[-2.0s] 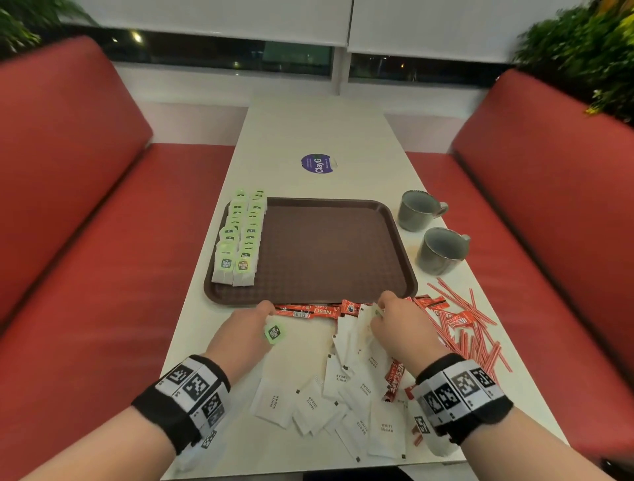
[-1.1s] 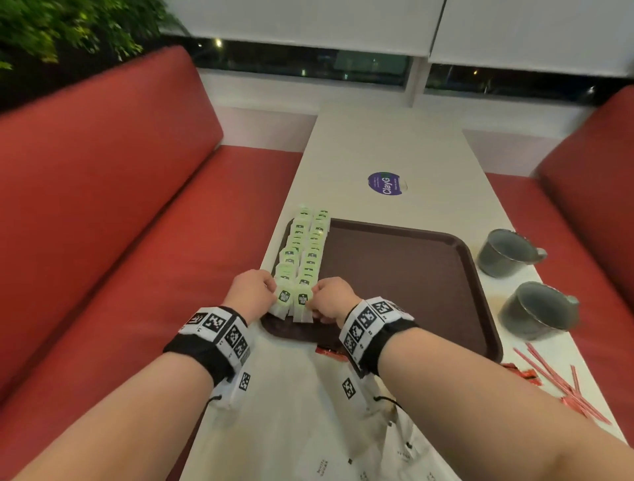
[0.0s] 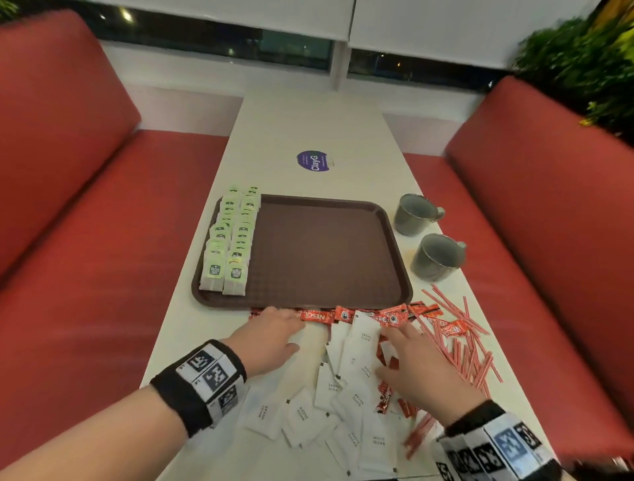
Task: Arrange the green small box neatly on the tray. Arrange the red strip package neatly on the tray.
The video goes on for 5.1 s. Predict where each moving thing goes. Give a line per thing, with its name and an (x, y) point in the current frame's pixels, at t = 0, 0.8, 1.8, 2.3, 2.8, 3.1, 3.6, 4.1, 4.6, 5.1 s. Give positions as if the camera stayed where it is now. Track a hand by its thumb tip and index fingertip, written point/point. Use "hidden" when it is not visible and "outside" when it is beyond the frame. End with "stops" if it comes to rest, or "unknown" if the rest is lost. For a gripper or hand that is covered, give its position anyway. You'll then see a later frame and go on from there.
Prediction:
green-tagged tea bag: hidden (332, 352) (316, 343) (305, 333) (248, 309) (205, 271) (216, 280) stops
green-tagged tea bag: hidden hidden hidden hidden (326, 319) (286, 290) (235, 285) stops
small bunch of white sugar packets: (355, 342) (292, 337) (260, 341) stops
pile of white sugar packets: (335, 417) (335, 417) (335, 417) (335, 417) (335, 417) (335, 417) (335, 417) (335, 417) (335, 417) (322, 404)
left hand: (299, 342)/(307, 318) (282, 343)/(289, 308) (333, 362)/(319, 347) (297, 335)/(300, 339) (239, 311)/(242, 314) (194, 273)/(198, 276) (204, 277)/(207, 277) (214, 281)/(208, 268) (257, 375)/(260, 345) (272, 427)/(290, 384)
right hand: (376, 362)/(376, 323) (358, 329)/(351, 313) (331, 334)/(327, 340) (326, 331)/(325, 341) (331, 308)/(325, 309) (294, 291)/(289, 289) (237, 281)/(232, 273) (234, 277)/(239, 267) (390, 344)/(393, 328) (370, 468)/(350, 430)

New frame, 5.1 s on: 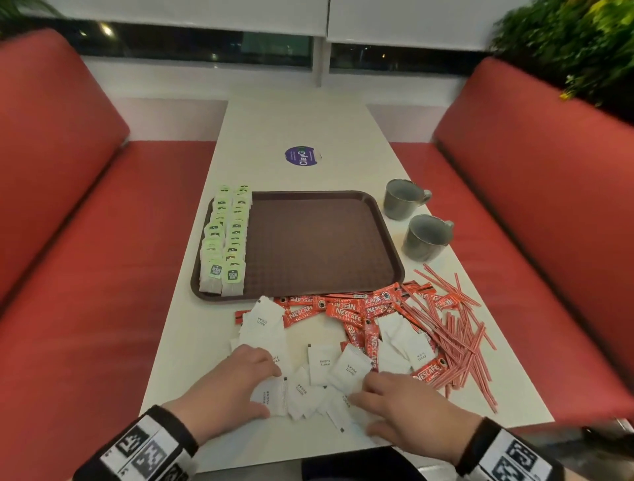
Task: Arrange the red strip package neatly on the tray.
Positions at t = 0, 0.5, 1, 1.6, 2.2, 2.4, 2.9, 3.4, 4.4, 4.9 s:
red Nescafe stick: hidden hidden hidden hidden hidden hidden (331, 289) (314, 304) (290, 256) (278, 200)
red Nescafe stick: hidden hidden hidden hidden hidden hidden hidden (293, 267) (242, 242) (214, 242)
red Nescafe stick: hidden hidden hidden hidden (330, 302) (319, 297) (296, 280) (300, 270) (260, 247) (228, 251)
left hand: (277, 406)/(291, 365) (331, 361)/(332, 331) (334, 350)/(328, 343) (330, 350)/(334, 327) (337, 305)/(334, 313) (316, 301)/(316, 310) (316, 281)/(310, 286) (310, 273)/(318, 282) (279, 258)/(277, 266) (221, 249)/(237, 256)
right hand: (372, 436)/(351, 404) (384, 377)/(372, 359) (374, 349)/(360, 329) (376, 320)/(360, 312) (339, 296)/(337, 296) (337, 310)/(335, 290) (329, 299)/(340, 299) (309, 305)/(311, 298) (298, 258)/(294, 258) (299, 200)/(297, 198)

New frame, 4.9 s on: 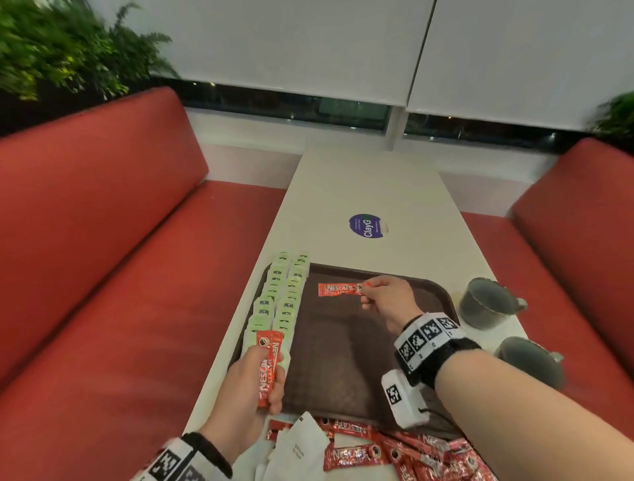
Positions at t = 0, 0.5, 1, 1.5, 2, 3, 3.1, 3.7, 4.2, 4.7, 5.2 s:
red Nescafe stick: (341, 290) (327, 275) (327, 274) stops
red Nescafe stick: (265, 367) (273, 361) (283, 354) (312, 356) (329, 335) (325, 283) (319, 276) stops
red Nescafe stick: (275, 352) (280, 350) (289, 350) (299, 351) (280, 348) (279, 356) (280, 353) (314, 340) (286, 319) (325, 286) (326, 278)
left hand: (268, 348)/(285, 360) (279, 354)/(290, 353) (291, 356)/(296, 348) (313, 365)/(312, 352) (284, 340)/(295, 334) (278, 362)/(287, 356) (279, 357)/(288, 353) (300, 358)/(310, 368) (292, 329)/(301, 328) (251, 376)/(255, 371) (249, 381)/(254, 378)
right hand: (362, 290)/(362, 289) (349, 275)/(349, 276) (347, 272)/(351, 275) (318, 337)/(320, 330) (358, 334)/(357, 336) (346, 273)/(349, 276) (325, 275)/(326, 277) (325, 342)/(328, 348) (305, 338)/(306, 341) (343, 290)/(346, 288) (344, 282)/(347, 278)

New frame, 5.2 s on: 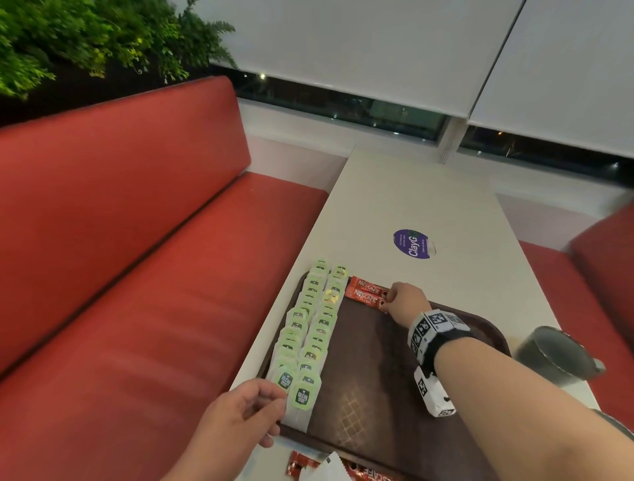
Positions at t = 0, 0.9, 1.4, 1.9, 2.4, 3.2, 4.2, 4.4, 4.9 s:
red Nescafe stick: (366, 297) (359, 297) (359, 297) (359, 301) (359, 299) (357, 297) (379, 333) stops
left hand: (278, 408)/(285, 406) (281, 417)/(285, 415) (272, 424)/(282, 420) (274, 427)/(283, 423) (275, 428)/(282, 424) (273, 435)/(280, 429) outside outside outside
right hand: (385, 304)/(389, 301) (363, 297)/(370, 287) (374, 297)/(374, 288) (372, 306)/(373, 298) (377, 301)/(373, 292) (368, 294)/(374, 286) outside outside outside

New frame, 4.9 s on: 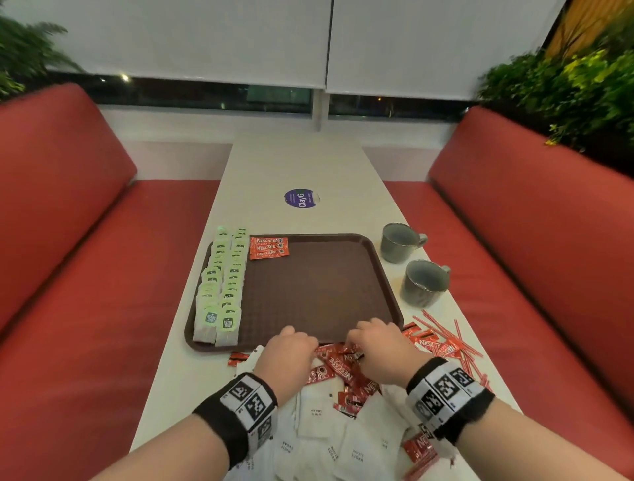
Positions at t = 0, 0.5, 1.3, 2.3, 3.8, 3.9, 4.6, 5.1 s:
red Nescafe stick: hidden (340, 355) (336, 299) (266, 250) (264, 257) (264, 257) (261, 249) (263, 257)
red Nescafe stick: hidden hidden (300, 318) (200, 298) (207, 317) stops
red Nescafe stick: hidden (308, 325) (289, 318) (209, 288) (214, 304) stops
left hand: (313, 345)/(312, 350) (303, 339)/(307, 340) (300, 330)/(306, 326) (220, 292)/(224, 306) (229, 312)/(231, 313) stops
right hand: (367, 353)/(344, 343) (353, 350)/(343, 351) (327, 299)/(313, 305) (280, 253)/(285, 250) (273, 252)/(274, 246) (274, 253)/(274, 247) (274, 240)/(276, 241) (266, 243)/(271, 241)

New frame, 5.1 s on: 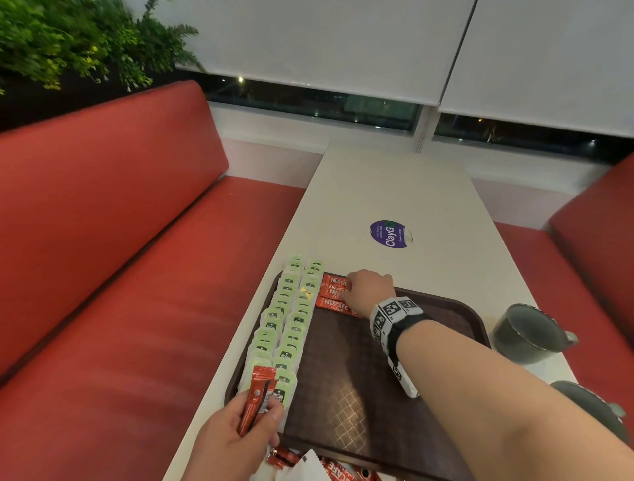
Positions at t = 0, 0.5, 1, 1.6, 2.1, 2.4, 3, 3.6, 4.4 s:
red Nescafe stick: (253, 403) (250, 405) (248, 401) (271, 405) (302, 375) (342, 393) (353, 366) (334, 305) (333, 305)
red Nescafe stick: (265, 387) (263, 388) (260, 384) (274, 378) (283, 368) (296, 382) (308, 391) (220, 394) (266, 380)
left hand: (281, 403)/(281, 408) (279, 404)/(278, 407) (275, 408)/(278, 408) (267, 384)/(287, 399) (302, 376)/(302, 356) (334, 409)/(325, 400) (349, 415)/(339, 404) (252, 403)/(245, 405) (264, 389)/(284, 388)
right hand: (342, 288)/(349, 286) (338, 301)/(344, 285) (332, 297)/(341, 282) (332, 298)/(341, 281) (309, 337)/(316, 351) (362, 394)/(364, 398) (340, 382)/(324, 380) (345, 302)/(348, 300) (334, 283)/(336, 286)

